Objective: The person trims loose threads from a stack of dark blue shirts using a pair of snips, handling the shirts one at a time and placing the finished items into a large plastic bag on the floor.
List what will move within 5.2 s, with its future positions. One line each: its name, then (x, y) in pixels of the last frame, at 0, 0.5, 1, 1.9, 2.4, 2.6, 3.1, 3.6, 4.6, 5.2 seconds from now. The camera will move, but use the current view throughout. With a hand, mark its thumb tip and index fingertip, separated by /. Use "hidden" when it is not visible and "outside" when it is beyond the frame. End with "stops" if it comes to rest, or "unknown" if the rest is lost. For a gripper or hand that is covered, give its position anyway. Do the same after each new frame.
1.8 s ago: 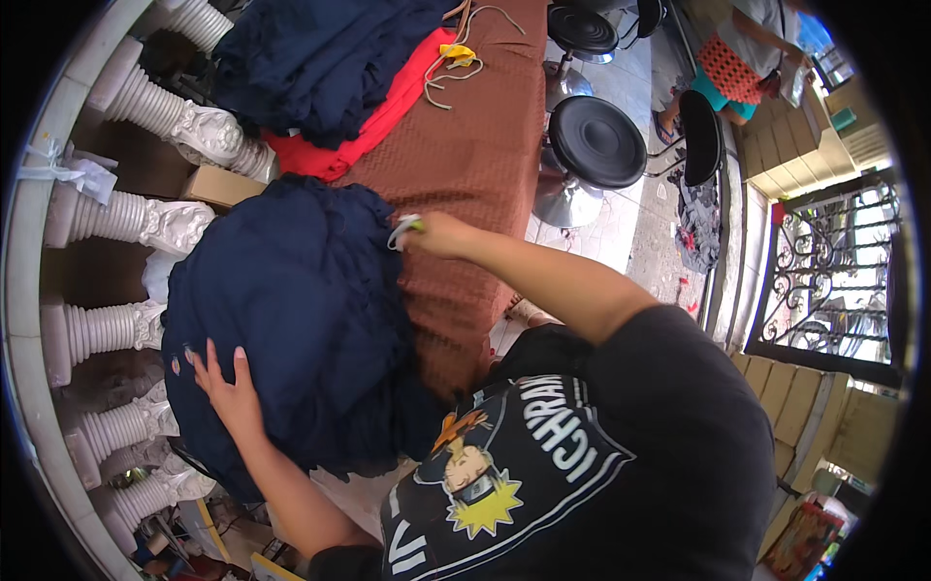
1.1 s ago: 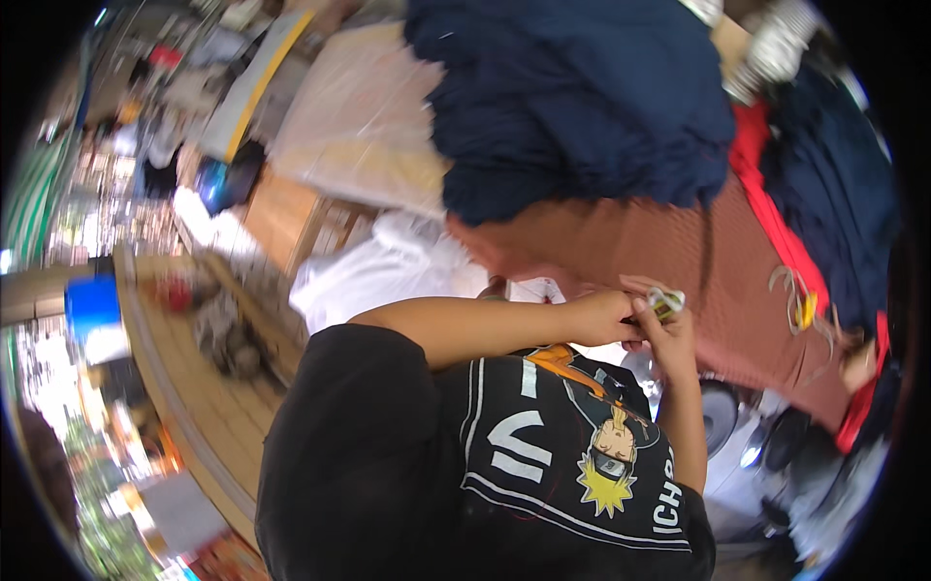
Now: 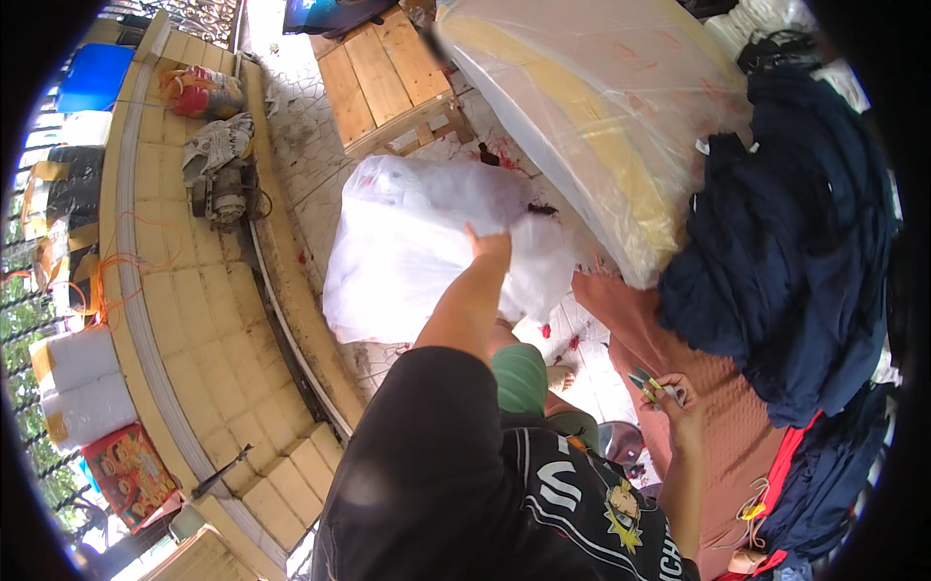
yellow-green thread snips: (649, 386) (651, 292) (692, 412) (694, 482) (679, 416) (640, 326) (632, 296) (624, 277) (597, 258) (556, 238)
large white plastic bag: (436, 247) (339, 232) (335, 323) stops
black bar stool with backrest: (621, 444) (621, 444) (621, 444) (614, 509) (609, 494) (606, 499) (603, 500) (538, 437) hidden hidden
left hand: (511, 277)/(503, 226) (197, 289)/(207, 291) (654, 168)/(671, 97) (683, 490)/(684, 484) (673, 424)/(672, 412) (636, 336)/(631, 327) (624, 298)/(659, 292) (615, 276)/(655, 275) (607, 277)/(611, 235) (550, 230)/(574, 223)
right hand: (658, 388)/(659, 380) (654, 293)/(652, 273) (681, 408)/(679, 395) outside (541, 579)/(533, 576) (539, 575)/(536, 570) (520, 545)/(520, 543) (423, 491)/(423, 492) (715, 429)/(728, 419) (720, 412)/(731, 395)

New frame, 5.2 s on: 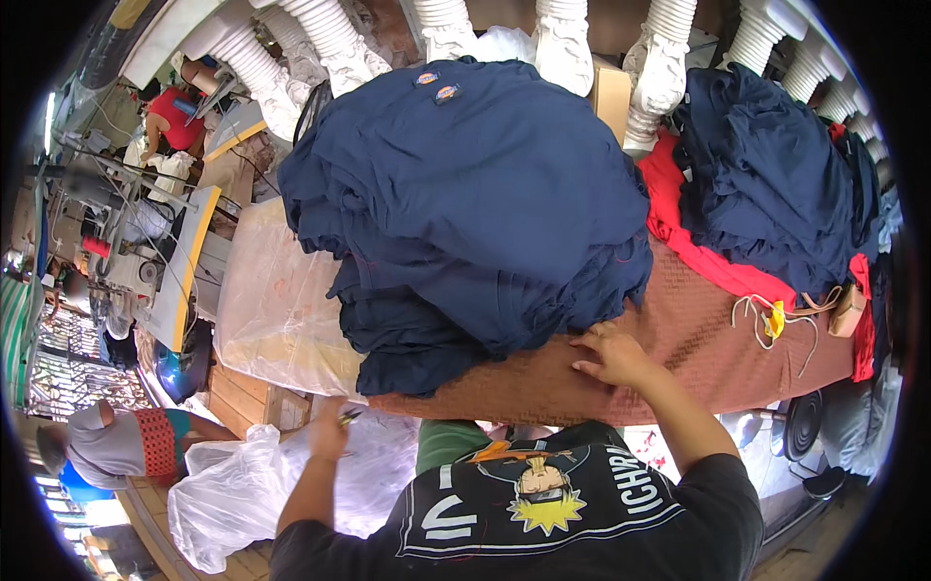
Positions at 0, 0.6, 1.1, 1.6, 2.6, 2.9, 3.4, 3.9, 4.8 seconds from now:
yellow-green thread snips: (348, 417) (428, 457) (573, 550) (685, 499) (665, 380) (619, 414) (702, 434) (689, 206) (655, 245)
dark blue shirt: (473, 182) (473, 182) (473, 182) (473, 182) (473, 182) (473, 182) (473, 182) (473, 182) (490, 215)
left hand: (344, 416)/(345, 402) (465, 440)/(476, 436) (590, 558)/(619, 528) outside outside outside outside (560, 401)/(590, 356) (395, 292)/(383, 246)
right hand: (579, 367)/(577, 344) (540, 481)/(540, 463) (546, 577)/(543, 551) (664, 502)/(653, 502) (654, 398)/(651, 386) (613, 434)/(620, 418) (683, 440)/(679, 430) (676, 199)/(665, 205) (626, 249)/(628, 238)

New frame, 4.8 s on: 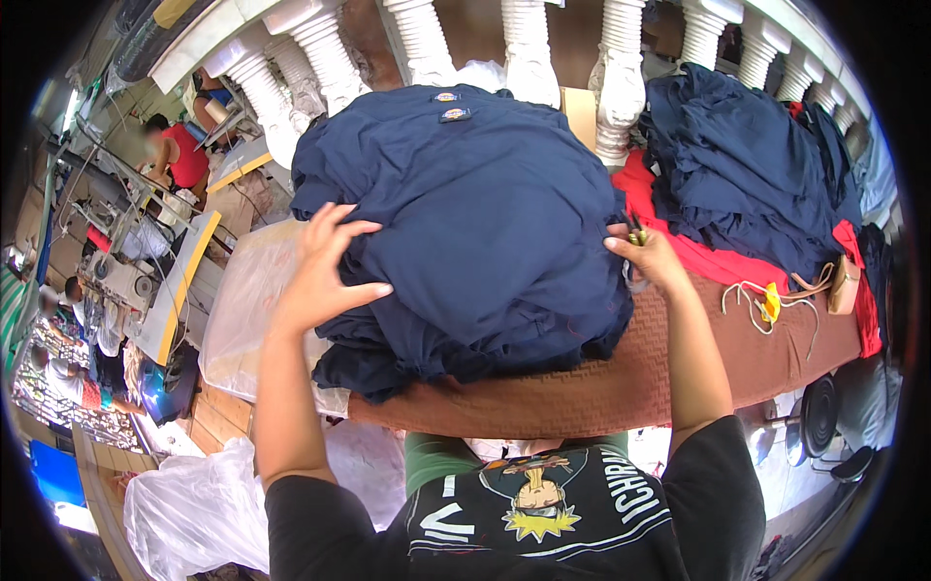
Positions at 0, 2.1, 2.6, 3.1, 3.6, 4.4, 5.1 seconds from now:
yellow-green thread snips: (637, 234) (818, 134) (788, 278) (736, 377) (663, 318) (662, 283) (612, 329)
dark blue shirt: (473, 218) (634, 356) outside (485, 366) (496, 280) (442, 308) (458, 296)
right hand: (608, 240)/(610, 234) (740, 90)/(726, 60) unknown

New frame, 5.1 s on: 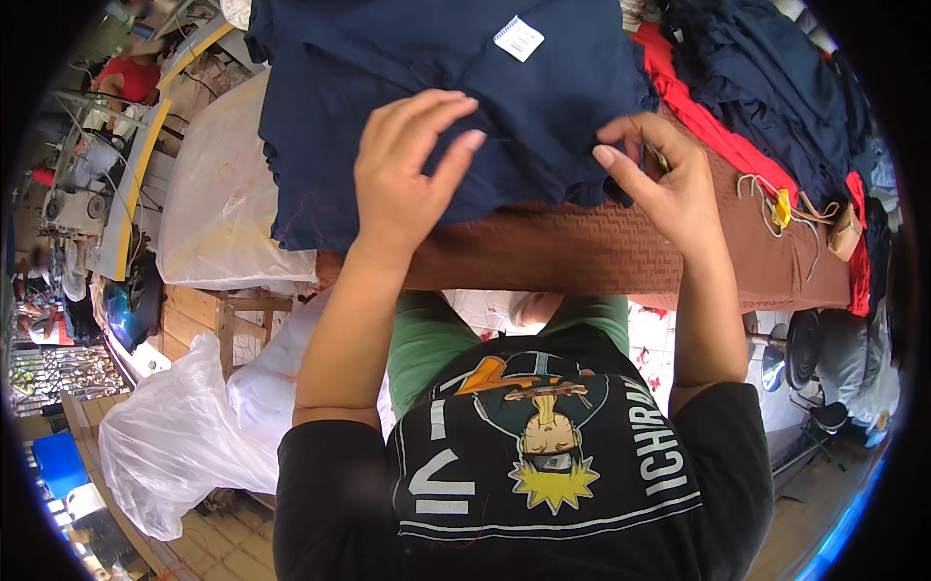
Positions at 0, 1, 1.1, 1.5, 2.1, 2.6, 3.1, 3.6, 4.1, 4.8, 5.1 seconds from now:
yellow-green thread snips: (655, 155) (539, 164) (539, 164) (571, 124) (511, 164) (562, 163) (532, 105) (481, 110) (454, 101) (485, 102) (546, 120)
dark blue shirt: (458, 94) (457, 109) (457, 108) (457, 85) (457, 85) (457, 85) (457, 85) (443, 92) (475, 66) stops
left hand: (474, 134)/(472, 103) (491, 170)/(493, 162) (492, 171)/(493, 164) (415, 133)/(405, 133) (399, 95)/(397, 91) (327, 213)/(333, 201) (440, 122)/(425, 102) (434, 114)/(424, 106) (416, 123)/(407, 97) (400, 120)/(394, 114) (447, 131)/(442, 120)
right hand: (596, 155)/(602, 139) (543, 174)/(536, 144) (542, 173)/(535, 143) (549, 145)/(556, 105) (517, 169)/(520, 148) (541, 173)/(563, 142) (518, 118)/(520, 89) (479, 123)/(477, 98) (474, 126)/(484, 90) (500, 132)/(514, 94) (535, 129)/(537, 105)

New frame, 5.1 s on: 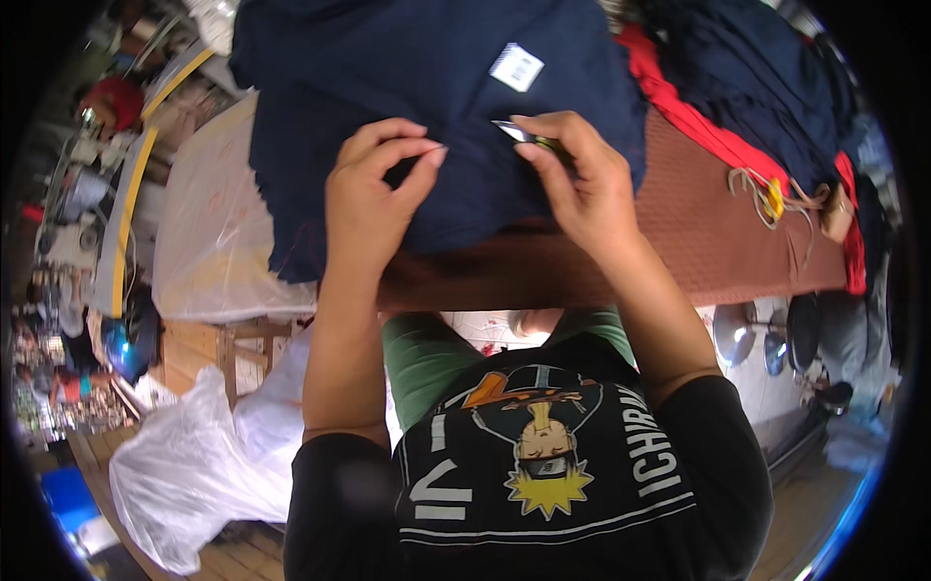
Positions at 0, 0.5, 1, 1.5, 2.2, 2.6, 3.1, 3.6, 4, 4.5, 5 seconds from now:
yellow-green thread snips: (529, 138) (459, 147) (544, 140) (518, 245) (603, 86) (595, 91) (614, 105) (492, 37) (491, 53) (491, 57) (479, 53)
dark blue shirt: (444, 109) (430, 117) (429, 130) (429, 130) (434, 90) (442, 83) (435, 87) stops
left hand: (431, 156)/(426, 145) (422, 162)/(420, 149) (408, 169)/(385, 140) (362, 303)/(366, 273) outside (529, 87)/(522, 55) (426, 150)/(437, 186) (450, 25)/(432, 20) (434, 11)/(431, 15) stops
right hand: (519, 148)/(519, 124) (464, 161)/(458, 134) (514, 127)/(510, 100) (496, 259)/(483, 235) (572, 93)/(571, 99) (564, 84)/(558, 90) (582, 85)/(584, 81) (488, 43)/(486, 29) (486, 60)/(483, 43) (483, 64)/(480, 46) (475, 61)/(470, 45)

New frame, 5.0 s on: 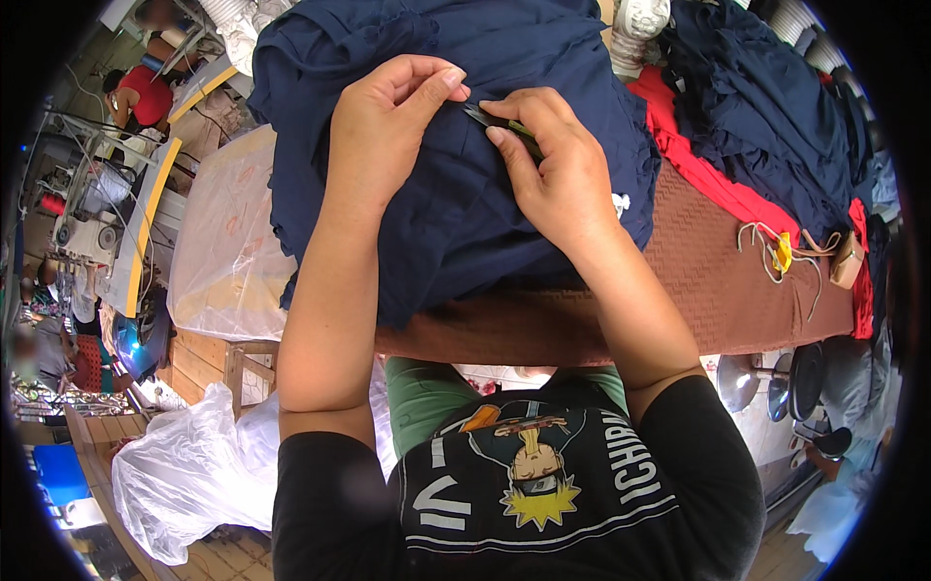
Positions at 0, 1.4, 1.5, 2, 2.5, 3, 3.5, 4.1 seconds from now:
yellow-green thread snips: (502, 123) hidden hidden (692, 104) (669, 50) (446, 132) (430, 144) (460, 163)
dark blue shirt: (458, 153) (504, 127) (517, 144) (459, 139) (474, 106) (422, 140) stops
left hand: (455, 71)/(459, 76) (264, 34)/(249, 39) outside (273, 146)/(233, 152) (272, 44)/(267, 27) (394, 150)/(387, 133) (388, 156)/(381, 147) (412, 182)/(407, 180)

